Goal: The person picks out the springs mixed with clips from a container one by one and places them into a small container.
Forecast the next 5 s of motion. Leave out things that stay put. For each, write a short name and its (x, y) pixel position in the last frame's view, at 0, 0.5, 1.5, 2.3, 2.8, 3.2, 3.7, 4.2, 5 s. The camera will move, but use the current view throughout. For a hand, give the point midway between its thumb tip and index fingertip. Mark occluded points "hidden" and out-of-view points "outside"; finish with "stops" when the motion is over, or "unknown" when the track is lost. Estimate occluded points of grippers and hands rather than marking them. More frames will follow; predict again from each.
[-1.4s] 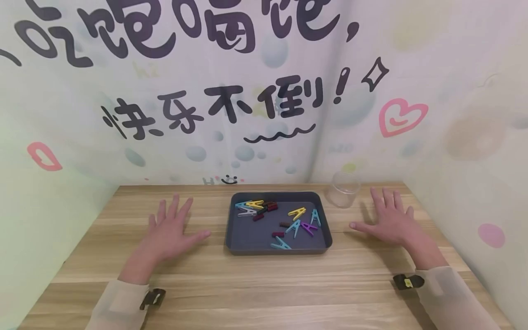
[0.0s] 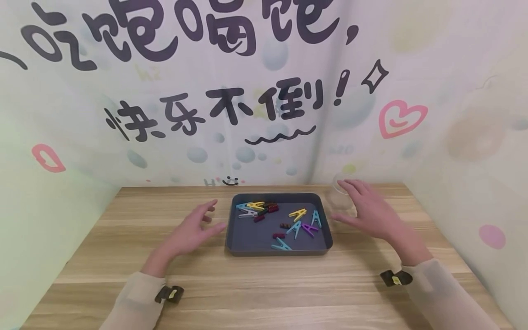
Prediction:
small brown spring: (285, 225) (285, 225) (285, 225) (284, 225) (283, 223) (289, 218) (301, 209) (316, 200) (343, 183)
left hand: (220, 211) (226, 215) (230, 220) stops
right hand: (335, 199) (311, 204) (284, 219) (283, 227) (283, 223) (288, 219) (300, 211) (314, 202) (342, 185)

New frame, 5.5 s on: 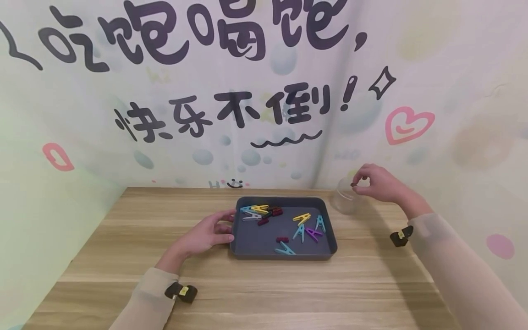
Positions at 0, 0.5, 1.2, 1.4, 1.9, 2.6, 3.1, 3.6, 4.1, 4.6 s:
dark red spring: (282, 239) (282, 239) (282, 239) (282, 239) (282, 239) (282, 239) (282, 239) (281, 238) (282, 237) (289, 229)
right hand: (352, 188) (345, 181) (332, 187) (323, 193) (306, 207) (287, 230) (282, 238) (281, 240) (282, 238) (288, 230)

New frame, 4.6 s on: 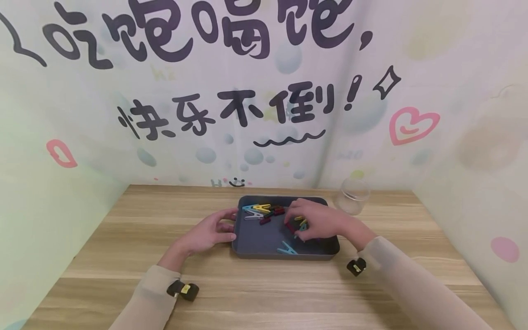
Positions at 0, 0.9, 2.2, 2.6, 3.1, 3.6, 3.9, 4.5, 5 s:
dark red spring: (291, 228) (313, 211) (357, 186) (357, 185) (348, 201) hidden hidden hidden hidden
right hand: (290, 229) (312, 213) (355, 189) (356, 188) (351, 182) (333, 184) (321, 189) (300, 201) (289, 208)

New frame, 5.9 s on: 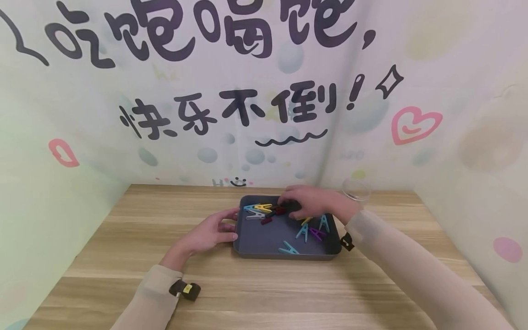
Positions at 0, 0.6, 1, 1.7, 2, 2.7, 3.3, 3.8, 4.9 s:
dark red spring: (266, 220) (266, 220) (267, 220) (270, 222) (275, 219) (293, 207) (319, 195) (343, 189) (342, 205)
right hand: (283, 211) (270, 217) (268, 222) (272, 223) (275, 221) (294, 208) (320, 197) (342, 192) (333, 185)

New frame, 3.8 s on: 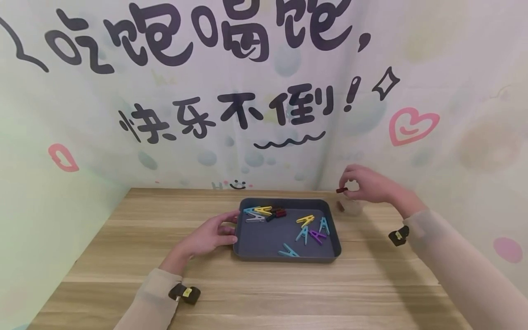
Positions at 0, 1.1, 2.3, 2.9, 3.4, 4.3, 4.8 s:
dark red spring: (342, 190) (341, 206) hidden hidden hidden hidden hidden
dark red spring: (280, 214) (280, 214) (280, 214) (280, 213) (281, 215) (286, 213) (296, 206)
right hand: (341, 193) (331, 186) (287, 207) (281, 215) (282, 219) (288, 215) (298, 208)

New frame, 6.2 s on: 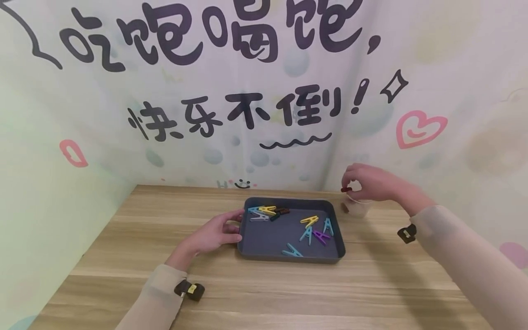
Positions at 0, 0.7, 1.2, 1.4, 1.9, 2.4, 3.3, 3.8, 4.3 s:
dark red spring: (346, 190) (363, 188) (361, 206) (361, 206) hidden hidden hidden hidden hidden
right hand: (345, 194) (360, 193) (346, 189) (332, 191) (304, 198) (289, 206) (286, 211) stops

